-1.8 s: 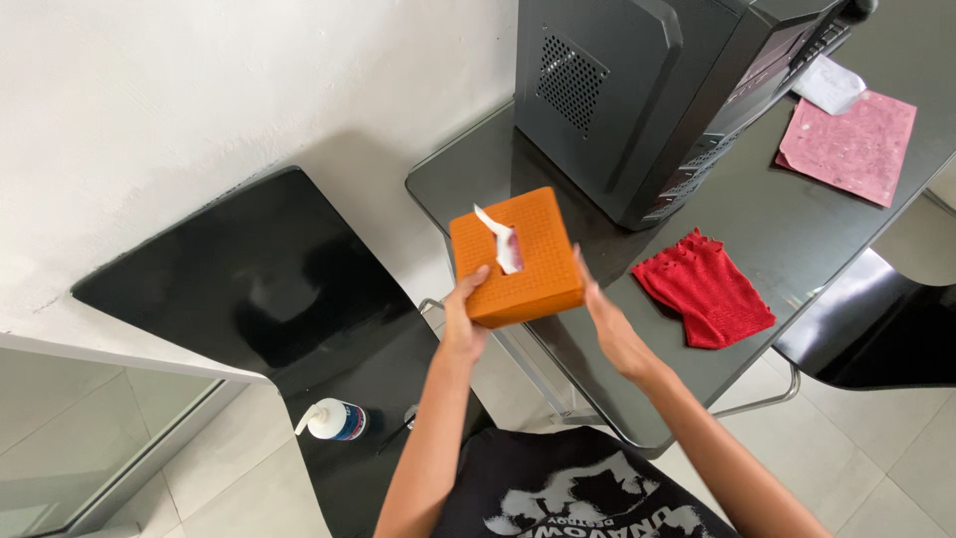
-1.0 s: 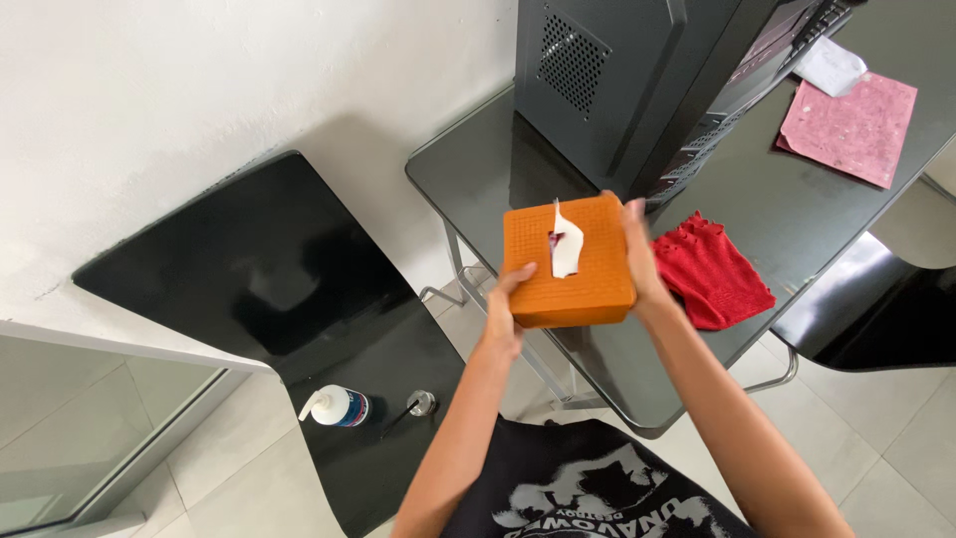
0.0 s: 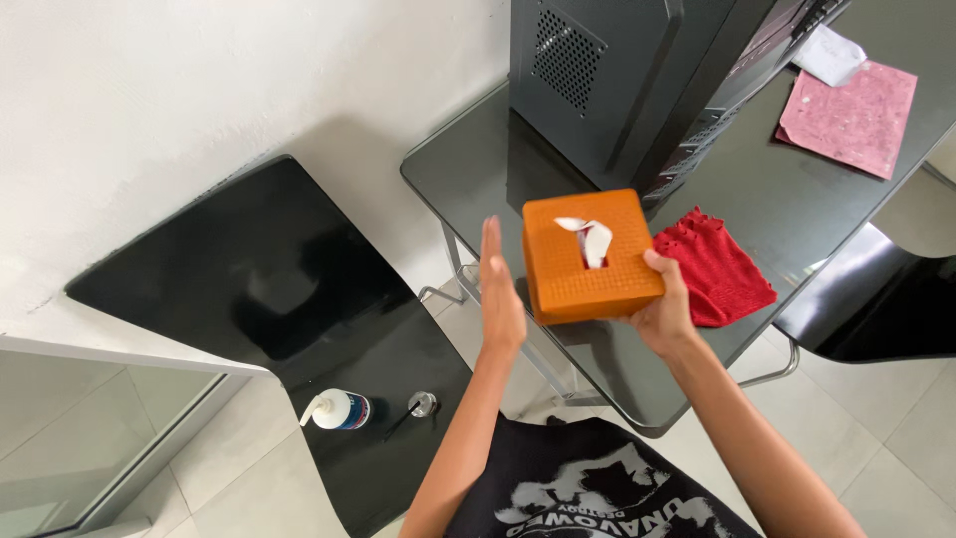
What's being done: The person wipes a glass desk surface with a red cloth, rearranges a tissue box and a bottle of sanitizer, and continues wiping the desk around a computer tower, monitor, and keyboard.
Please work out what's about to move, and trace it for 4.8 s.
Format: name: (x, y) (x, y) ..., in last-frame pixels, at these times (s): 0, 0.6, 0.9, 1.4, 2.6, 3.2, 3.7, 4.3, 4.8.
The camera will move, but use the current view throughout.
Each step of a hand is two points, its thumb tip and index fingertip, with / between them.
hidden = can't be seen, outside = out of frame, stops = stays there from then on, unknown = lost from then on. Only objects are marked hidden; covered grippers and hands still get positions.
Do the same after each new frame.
orange tissue box: (592, 256) (615, 294) (623, 303) (595, 294) (591, 311) (581, 316) (580, 313) (577, 313) (563, 314)
left hand: (496, 264)/(494, 226) (517, 233)/(570, 209) (513, 287)/(534, 288) (553, 279)/(539, 271) (563, 289)/(565, 282) (561, 324)/(554, 323) (560, 311)/(556, 294) (567, 306)/(558, 291) (573, 303)/(573, 290)
right hand: (654, 255)/(618, 250) (663, 247)/(633, 256) (671, 254)/(638, 264) (646, 299)/(644, 265) (623, 319)/(628, 294) (576, 326)/(574, 317) (602, 313)/(597, 300) (591, 313)/(605, 292) (553, 357)/(559, 319)

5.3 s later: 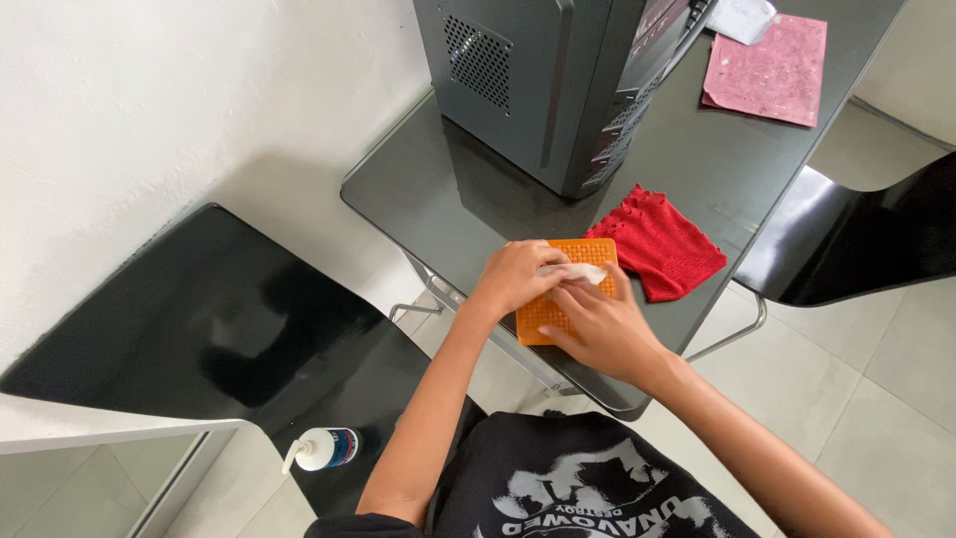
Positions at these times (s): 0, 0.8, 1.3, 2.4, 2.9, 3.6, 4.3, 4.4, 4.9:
orange tissue box: (566, 291) (575, 285) (577, 284) (589, 290) (586, 291) (588, 285) (597, 271) (596, 270) (525, 184)
left hand: (565, 272)/(561, 266) (563, 277)/(560, 263) (575, 282)/(565, 241) (569, 287)/(556, 270) (570, 293)/(557, 291) (568, 278)/(556, 270) (554, 289)/(513, 272) (556, 297)/(530, 285) (537, 231)/(496, 221)
right hand: (548, 332)/(558, 286) (603, 282)/(609, 265) (599, 279)/(612, 254) (576, 285)/(579, 255) (581, 281)/(576, 275) (612, 293)/(624, 270) (627, 334)/(662, 272) (621, 331)/(646, 272) (574, 194)/(588, 173)

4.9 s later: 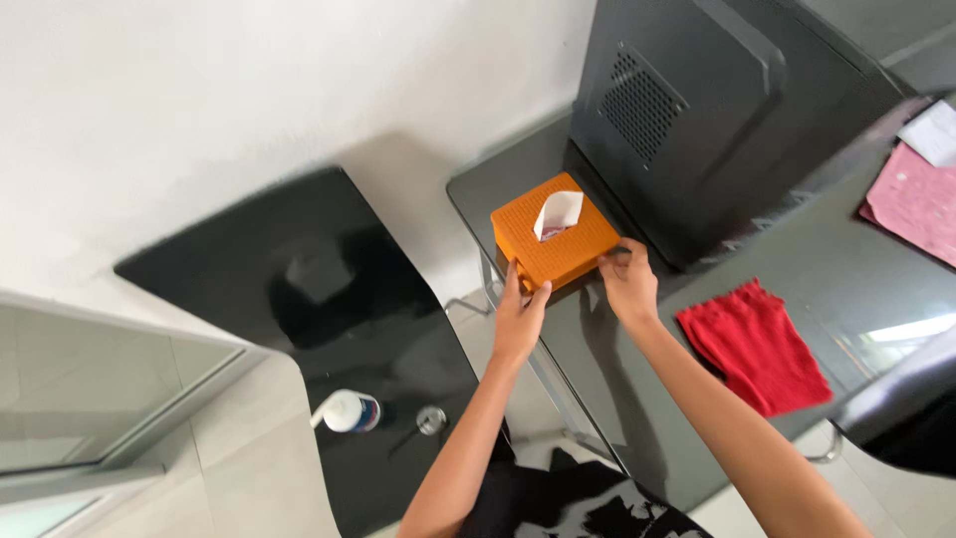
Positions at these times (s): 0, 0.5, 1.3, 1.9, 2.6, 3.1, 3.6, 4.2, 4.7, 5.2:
orange tissue box: (554, 233) (551, 161) (546, 154) (513, 173) stops
white sanitizer pump bottle: (350, 411) (350, 411) (350, 411) (350, 411) (350, 411) (357, 469) (383, 416) (480, 245) (477, 222) (469, 208)
left hand: (549, 284)/(514, 258) (541, 205)/(509, 189) (531, 189)/(507, 177) (584, 310)/(560, 276) (365, 488)/(320, 495) (374, 489)/(329, 462) (407, 428)/(352, 404) (507, 252)/(450, 238) (496, 253)/(453, 222) (497, 234)/(448, 215)
right hand: (599, 259)/(621, 242) (593, 237)/(608, 216) (604, 243)/(619, 222) (573, 266)/(525, 284) (452, 427)/(440, 434) (432, 469)/(432, 462) (429, 465)/(441, 405) (491, 289)/(498, 244) (491, 255)/(499, 204) (504, 271)/(515, 225)

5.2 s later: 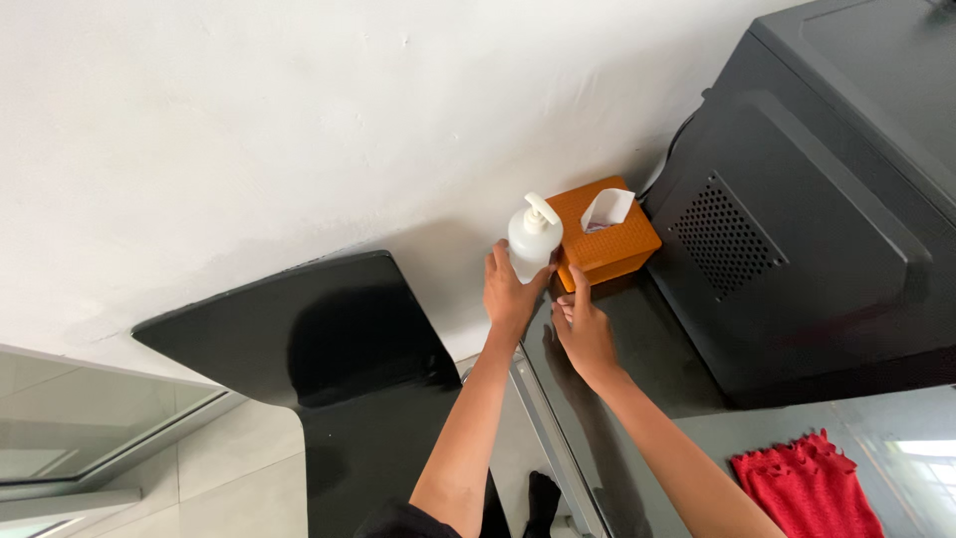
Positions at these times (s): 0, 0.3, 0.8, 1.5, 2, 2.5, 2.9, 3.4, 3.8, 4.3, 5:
white sanitizer pump bottle: (533, 242) (516, 226) (501, 219) (505, 216) (527, 202) stops
red cloth: (807, 489) (807, 489) (807, 489) (807, 489) (738, 466) (658, 501) (581, 390) (629, 328) (578, 374) (544, 314) (550, 350)
left hand: (554, 271)/(508, 243) (534, 254)/(489, 228) (521, 249)/(477, 217) (521, 245)/(480, 203) (510, 332)/(473, 286) (521, 402)/(512, 360) (509, 381)/(501, 352) (513, 382)/(506, 358) (500, 368)/(492, 346) (477, 386)/(470, 364) (474, 403)/(462, 371)
right hand: (555, 308)/(574, 267) (560, 314)/(577, 275) (568, 316)/(585, 277) (581, 325)/(598, 287) (675, 432)/(762, 422) (606, 486)/(641, 447) (523, 393)/(548, 351) (575, 317)/(606, 286) (527, 399)/(526, 349) (507, 335)/(505, 291) (501, 347)/(514, 307)

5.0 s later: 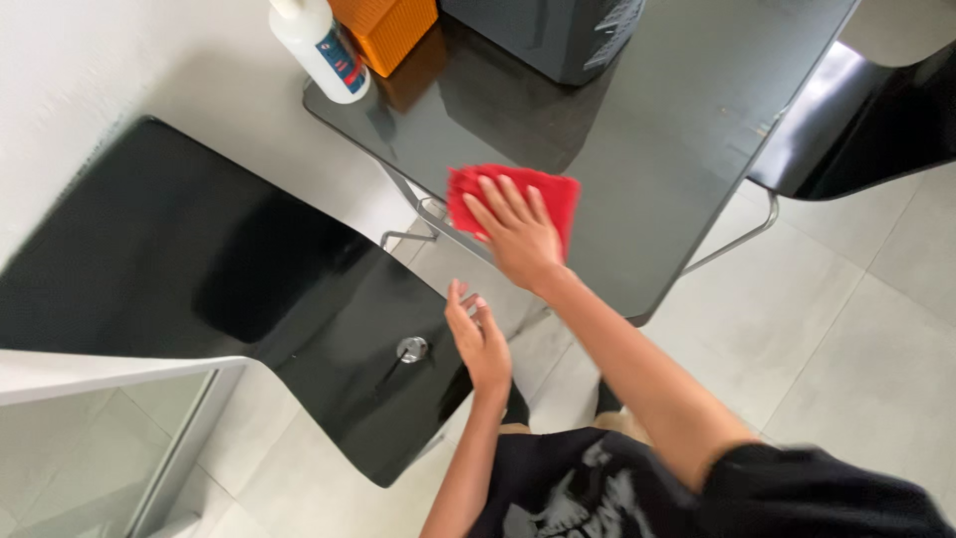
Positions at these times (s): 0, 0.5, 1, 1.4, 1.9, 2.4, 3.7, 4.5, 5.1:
red cloth: (514, 211) (626, 250) (589, 223) (457, 188) (524, 242) (425, 186) (515, 193) (679, 337) (571, 393)
left hand: (480, 303)/(455, 281) (550, 288)/(532, 267) (553, 293)/(538, 274) (493, 316)/(484, 298) (491, 309)/(487, 289) (486, 306)/(484, 286) (511, 301)/(482, 289) (478, 322)/(469, 294) (544, 355)/(543, 349)
right hand: (479, 238)/(468, 193) (609, 282)/(573, 251) (585, 252)/(566, 235) (457, 213)/(443, 198) (536, 270)/(516, 248) (432, 217)/(420, 195) (528, 217)/(484, 191) (692, 342)/(677, 318) (619, 390)/(599, 348)

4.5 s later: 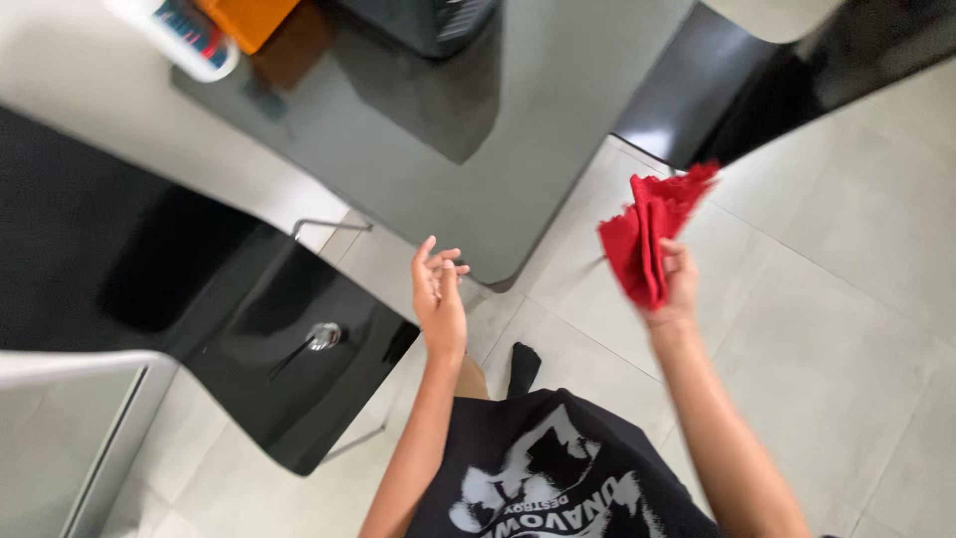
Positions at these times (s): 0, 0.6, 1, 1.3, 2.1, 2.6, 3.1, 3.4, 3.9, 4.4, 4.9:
red cloth: (651, 233) (555, 300) (512, 271) (666, 118) (669, 169) (592, 267) (693, 162) (595, 289) (665, 198) (708, 49) (594, 156)
left hand: (445, 264)/(430, 239) (518, 278)/(517, 273) (427, 245)/(421, 219) (471, 254)/(474, 229) (562, 229)/(571, 205) (530, 328)/(527, 326) (478, 235)/(511, 233) (477, 227)/(510, 227) (481, 188)/(434, 171) (636, 176)/(595, 138) (634, 122)/(596, 96)
right hand: (666, 238)/(647, 220) (602, 295)/(574, 261) (524, 305)/(503, 254) (630, 156)/(658, 113) (636, 198)/(642, 187) (575, 310)/(574, 291) (674, 189)/(653, 181) (623, 265)/(597, 247) (637, 231)/(637, 225) (679, 73)/(690, 61) (605, 210)/(592, 159)

